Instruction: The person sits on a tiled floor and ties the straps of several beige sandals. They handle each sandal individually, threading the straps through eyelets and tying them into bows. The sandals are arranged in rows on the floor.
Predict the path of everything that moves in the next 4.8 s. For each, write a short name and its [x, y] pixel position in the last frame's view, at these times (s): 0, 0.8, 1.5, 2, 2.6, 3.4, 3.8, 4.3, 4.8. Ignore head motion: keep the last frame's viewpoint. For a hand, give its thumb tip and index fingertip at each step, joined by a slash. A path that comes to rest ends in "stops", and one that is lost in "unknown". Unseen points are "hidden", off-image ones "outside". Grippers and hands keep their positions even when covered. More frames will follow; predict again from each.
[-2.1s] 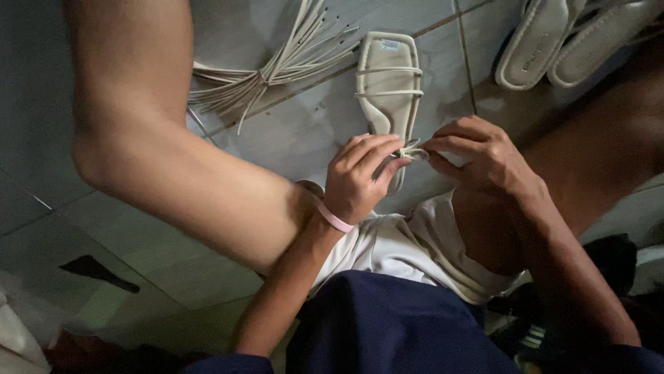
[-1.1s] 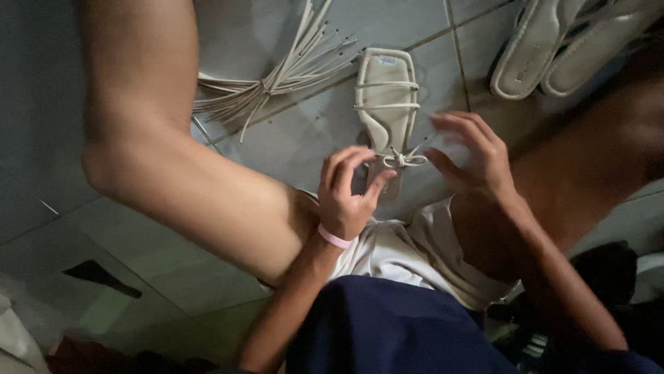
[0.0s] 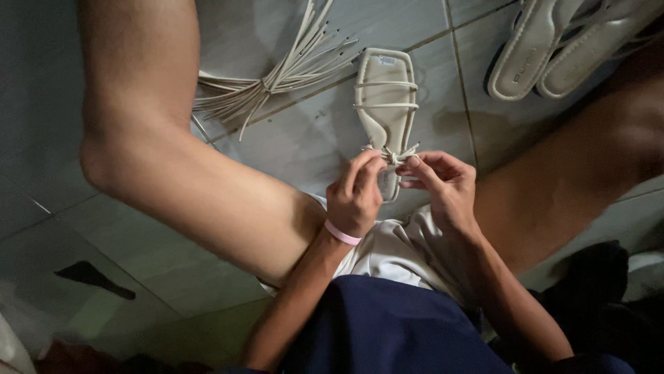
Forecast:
beige square-toe strappy sandal: [387, 125] [388, 124] [389, 125] [387, 128] [384, 132] [381, 138] [380, 134] [382, 143] [371, 145]
left hand: [372, 167]/[380, 160] [415, 158]/[417, 146] [389, 147]/[388, 144] [393, 154]/[393, 150] [381, 152]/[383, 150] [389, 162]/[388, 157] [380, 150]/[378, 150] [380, 151]/[380, 136] [389, 181]/[393, 167]
right hand: [416, 161]/[409, 160] [412, 166]/[408, 158] [419, 163]/[420, 151] [408, 175]/[413, 161] [398, 168]/[399, 158] [392, 177]/[394, 163] [395, 164]/[397, 160] [437, 164]/[446, 152] [406, 165]/[397, 169]

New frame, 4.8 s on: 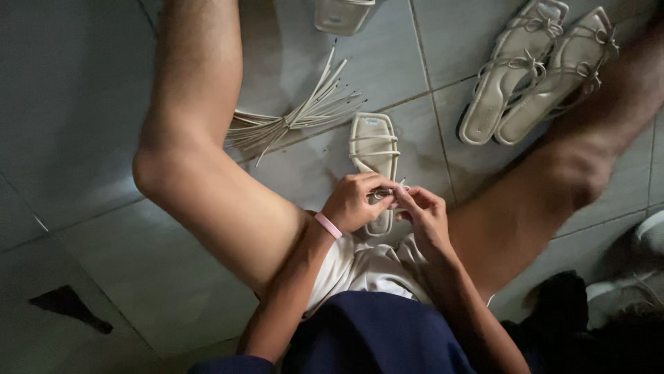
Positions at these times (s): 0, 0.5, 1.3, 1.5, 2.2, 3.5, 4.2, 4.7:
left hand: [393, 199]/[396, 187] [390, 193]/[392, 186] [385, 198]/[383, 194] [378, 185]/[376, 185] [373, 198]/[366, 181] [370, 191]/[361, 172] [366, 186]/[364, 185] [363, 188]/[361, 187]
right hand: [404, 190]/[396, 194] [401, 200]/[394, 197] [387, 198]/[388, 189] [384, 194]/[386, 187] [401, 190]/[402, 181] [397, 184]/[394, 176] [391, 187]/[392, 176] [390, 187]/[388, 177]

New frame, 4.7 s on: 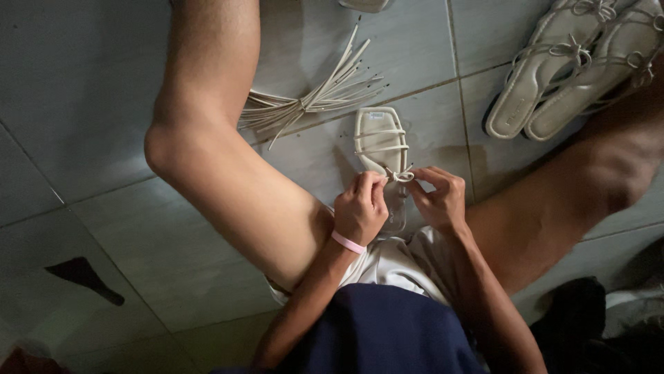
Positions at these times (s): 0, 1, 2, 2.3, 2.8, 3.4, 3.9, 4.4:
left hand: [381, 181]/[379, 180] [382, 187]/[383, 185] [408, 201]/[403, 189] [404, 207]/[398, 190] [405, 210]/[398, 176] [411, 211]/[409, 180] [395, 202]/[385, 202] [397, 202]/[384, 193]
right hand: [408, 181]/[407, 170] [410, 180]/[429, 154] [413, 190]/[410, 184] [412, 191]/[406, 185] [417, 204]/[403, 194] [417, 200]/[409, 194] [419, 193]/[408, 179] [411, 192]/[404, 176]

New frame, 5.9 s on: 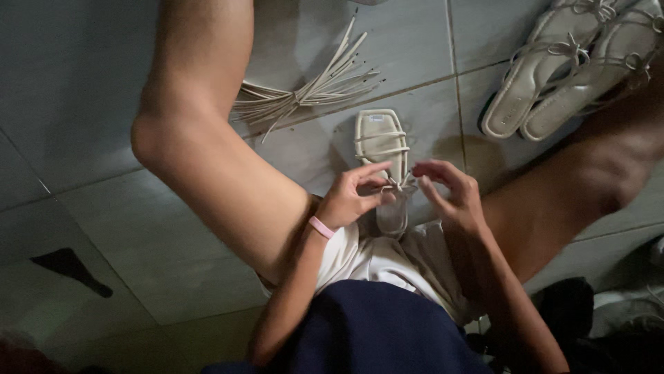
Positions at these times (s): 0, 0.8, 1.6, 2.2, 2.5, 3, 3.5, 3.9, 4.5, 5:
beige square-toe strappy sandal: [386, 170] [379, 171] [379, 161] [385, 161] [386, 161] [409, 146] [502, 205] [490, 154] [474, 138] [469, 131]
left hand: [394, 201]/[393, 163] [367, 195]/[382, 189] [369, 196]/[374, 174] [381, 183]/[384, 172] [381, 186]/[379, 168] [406, 197]/[415, 170] [494, 305]/[513, 303] [469, 191]/[502, 188] [461, 173]/[470, 170] [463, 161]/[477, 160]
right hand: [420, 182]/[418, 167] [394, 193]/[390, 179] [404, 198]/[409, 178] [413, 188]/[411, 173] [425, 183]/[427, 161] [417, 183]/[429, 150] [474, 232]/[518, 184] [478, 194]/[511, 153] [466, 158]/[473, 132] [465, 155]/[471, 131]

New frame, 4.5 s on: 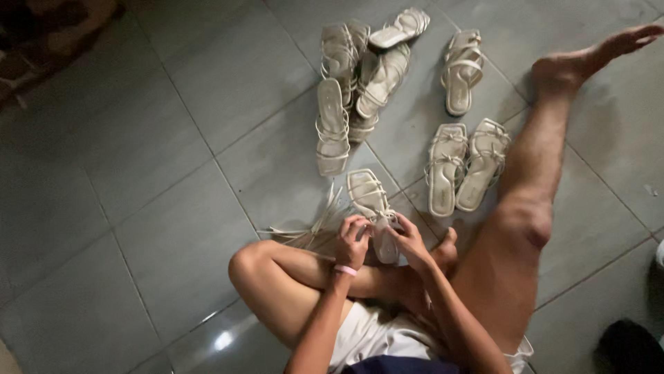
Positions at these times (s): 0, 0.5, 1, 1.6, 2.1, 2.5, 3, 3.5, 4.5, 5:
beige square-toe strappy sandal: [376, 213] [372, 211] [372, 206] [371, 206] [371, 209] [370, 203] [367, 202] [370, 204] [372, 205] [384, 185]
tied bundle of beige laces: [314, 233] [314, 233] [314, 233] [314, 233] [314, 233] [314, 233] [314, 233] [314, 233] [314, 233] [315, 210]
left hand: [371, 227]/[369, 222] [369, 221]/[370, 217] [368, 221]/[368, 217] [366, 220]/[368, 215] [366, 209]/[365, 204] [375, 216]/[373, 210] [382, 217]/[374, 216] [371, 213]/[372, 203] [368, 218]/[375, 210] [323, 213]/[310, 187]
right hand: [386, 227]/[385, 215] [386, 226]/[384, 215] [382, 222]/[377, 203] [382, 216]/[374, 207] [392, 212]/[391, 198] [389, 215]/[378, 203] [382, 210]/[379, 206] [392, 199]/[387, 191] [394, 211]/[392, 201] [383, 216]/[407, 187]

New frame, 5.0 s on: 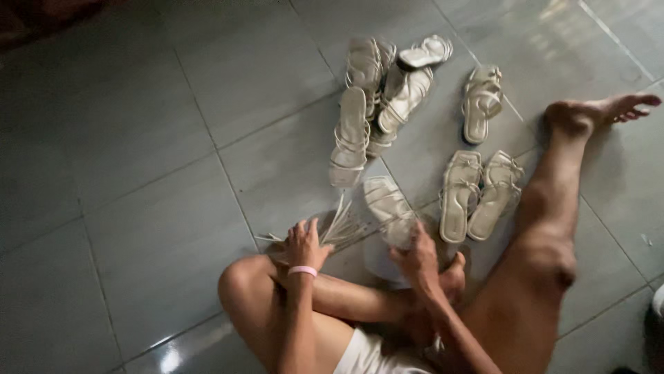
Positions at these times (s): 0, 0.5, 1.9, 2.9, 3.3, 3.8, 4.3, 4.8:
beige square-toe strappy sandal: [394, 216] [436, 185] [410, 231] [403, 225] [402, 230] [401, 229] [396, 227] [396, 227]
tied bundle of beige laces: [321, 241] [304, 220] [285, 216] stops
single beige lace: hidden hidden [366, 257] [421, 231] [417, 232] [412, 217] [398, 205] [404, 201]
left hand: [330, 245]/[317, 217] [308, 224]/[303, 219] [360, 224]/[357, 213] [404, 215]/[403, 194] [403, 216]/[402, 205] [403, 213]/[398, 202] [392, 189]/[382, 182] [393, 186]/[396, 177]
right hand: [394, 249]/[418, 219] [423, 201]/[466, 190] [393, 271]/[418, 257] [429, 244]/[427, 245] [431, 247]/[431, 251] [424, 229]/[426, 234] [418, 238]/[414, 227] [412, 227]/[406, 215]

